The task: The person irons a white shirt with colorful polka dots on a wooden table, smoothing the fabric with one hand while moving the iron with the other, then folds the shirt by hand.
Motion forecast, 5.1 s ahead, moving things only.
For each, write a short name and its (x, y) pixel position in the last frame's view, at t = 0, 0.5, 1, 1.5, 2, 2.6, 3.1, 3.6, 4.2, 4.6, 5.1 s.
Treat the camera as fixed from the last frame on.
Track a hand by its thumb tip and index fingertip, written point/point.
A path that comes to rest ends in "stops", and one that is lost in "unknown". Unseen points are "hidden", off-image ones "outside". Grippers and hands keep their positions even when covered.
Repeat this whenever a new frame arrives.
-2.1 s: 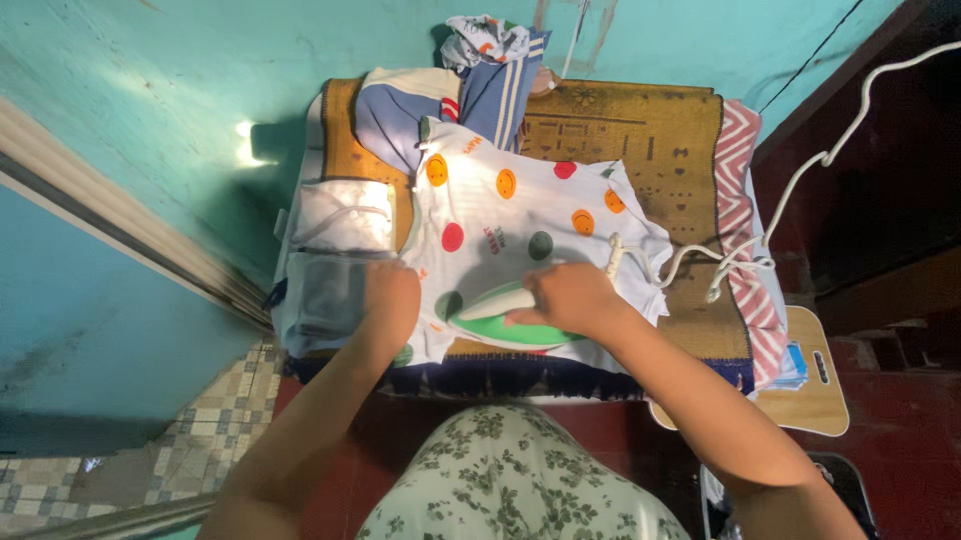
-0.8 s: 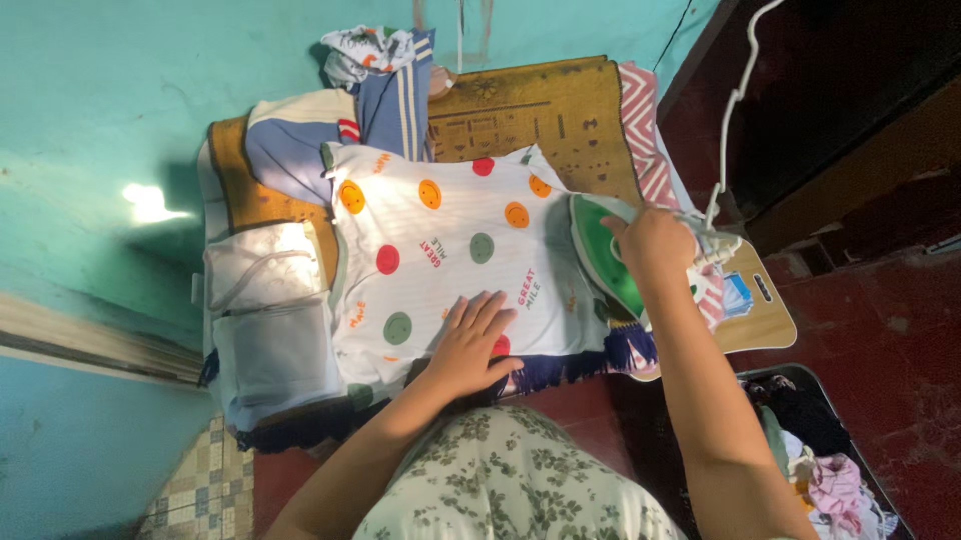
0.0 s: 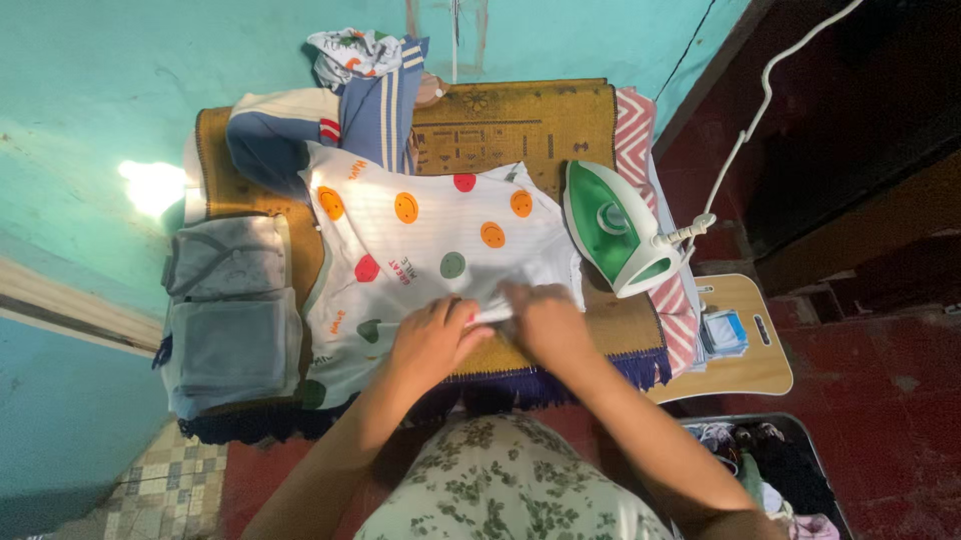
green and white iron: (619, 228) (619, 228) (619, 228) (619, 228) (598, 229) (360, 327) (293, 313) (334, 286) (512, 224) (584, 215) (630, 176)
white polka dot shirt: (443, 267) (456, 269) (429, 184) (460, 285) (465, 310) (476, 291) (481, 292) (490, 288) (474, 300) (478, 294) (479, 307)
left hand: (481, 326)/(468, 315) (259, 246)/(262, 222) (208, 166)/(207, 132) (352, 379)/(367, 370) (335, 250)/(323, 251) (345, 235)/(338, 232) (345, 230)/(345, 215) (343, 227)/(348, 213) (353, 223)/(340, 215) (358, 222)/(340, 211) (368, 236)/(342, 219)
right hand: (503, 324)/(505, 293) (652, 244)/(634, 202) (646, 150)/(630, 116) (597, 347)/(574, 332) (593, 211)/(628, 170) (414, 354)/(422, 318) (365, 341)/(398, 316) (376, 295)/(411, 275) (516, 198)/(550, 193) (580, 188)/(613, 188) (632, 165)/(652, 168)

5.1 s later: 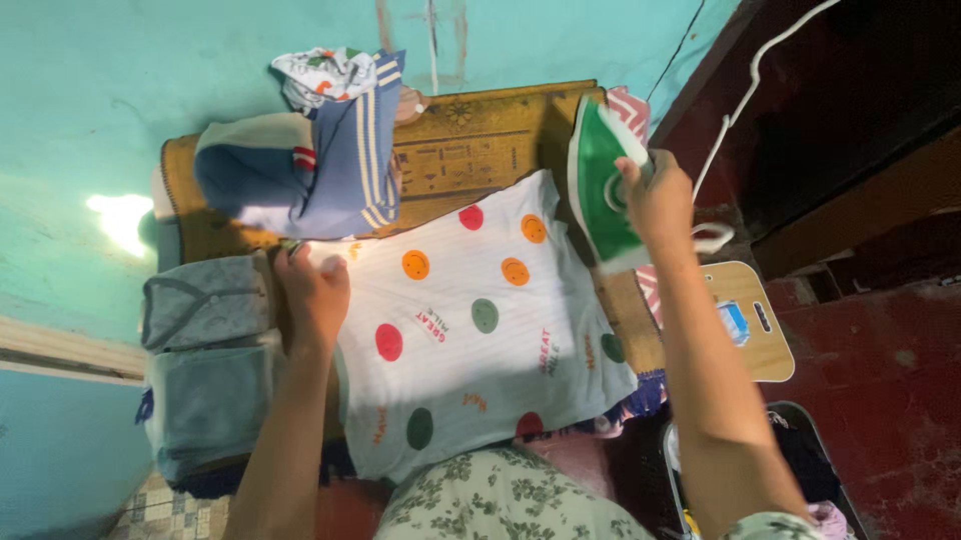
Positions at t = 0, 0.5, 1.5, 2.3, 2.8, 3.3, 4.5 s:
green and white iron: (613, 183) (631, 199) (623, 196) stops
white polka dot shirt: (463, 322) (468, 320) (462, 326) (453, 327) (457, 314) (453, 322) (440, 304)
left hand: (339, 256)/(310, 241) (450, 348)/(445, 336) (526, 397)/(516, 375) (304, 464)/(305, 438) (296, 358)/(305, 355) (327, 389)/(303, 381) (228, 358)/(228, 350)
right hand: (615, 167)/(637, 169) (614, 239)/(634, 215) (579, 376)/(572, 358) (657, 329)/(649, 317) (644, 317)/(638, 307) (595, 336)/(611, 309) (635, 286)/(641, 266)

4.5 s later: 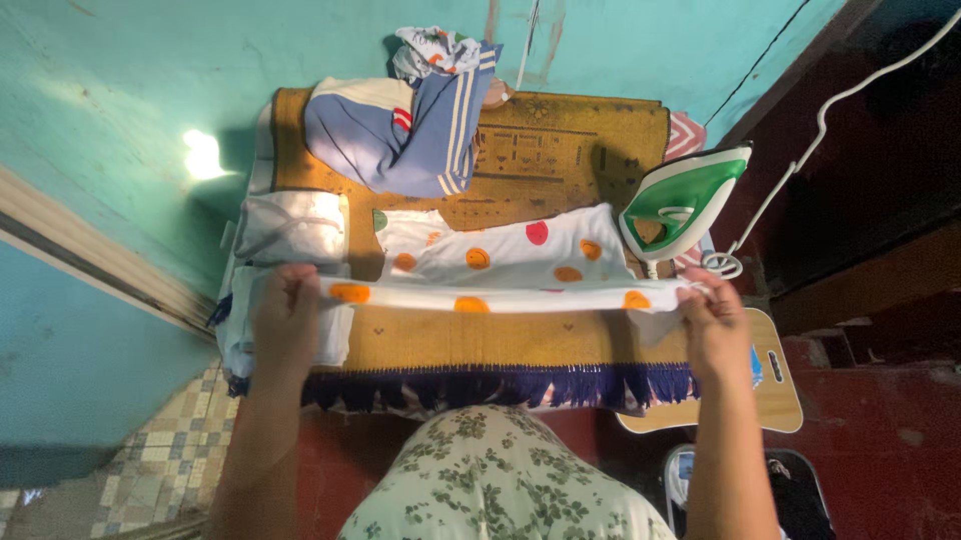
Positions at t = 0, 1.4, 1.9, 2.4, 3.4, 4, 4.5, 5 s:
white polka dot shirt: (503, 270) (494, 278) (492, 295) (494, 274) (512, 259) (521, 275) (501, 304) (499, 292)
left hand: (313, 279)/(311, 274) (355, 145)/(362, 134) (450, 386)/(453, 378) (456, 334)/(448, 313) (348, 122)/(350, 120) (331, 286)/(337, 271) (360, 336)/(362, 329) (377, 309)/(359, 294)
right hand: (679, 291)/(688, 273) (679, 214)/(677, 195) (479, 405)/(493, 372) (588, 340)/(575, 316) (783, 196)/(779, 180) (727, 337)/(726, 319) (670, 365)/(658, 356) (623, 348)/(632, 333)

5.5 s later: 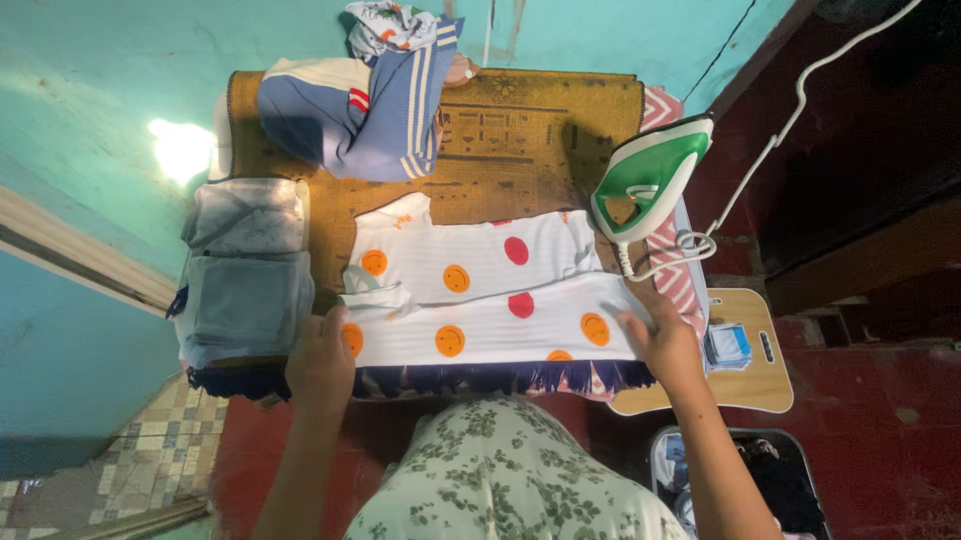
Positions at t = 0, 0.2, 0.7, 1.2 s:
left hand: (340, 331)/(341, 311) (338, 337)/(336, 321) (517, 294)/(513, 279) (584, 299)/(570, 284)
right hand: (622, 318)/(639, 291) (616, 336)/(647, 313) (639, 365)/(651, 354) (697, 349)/(681, 334)

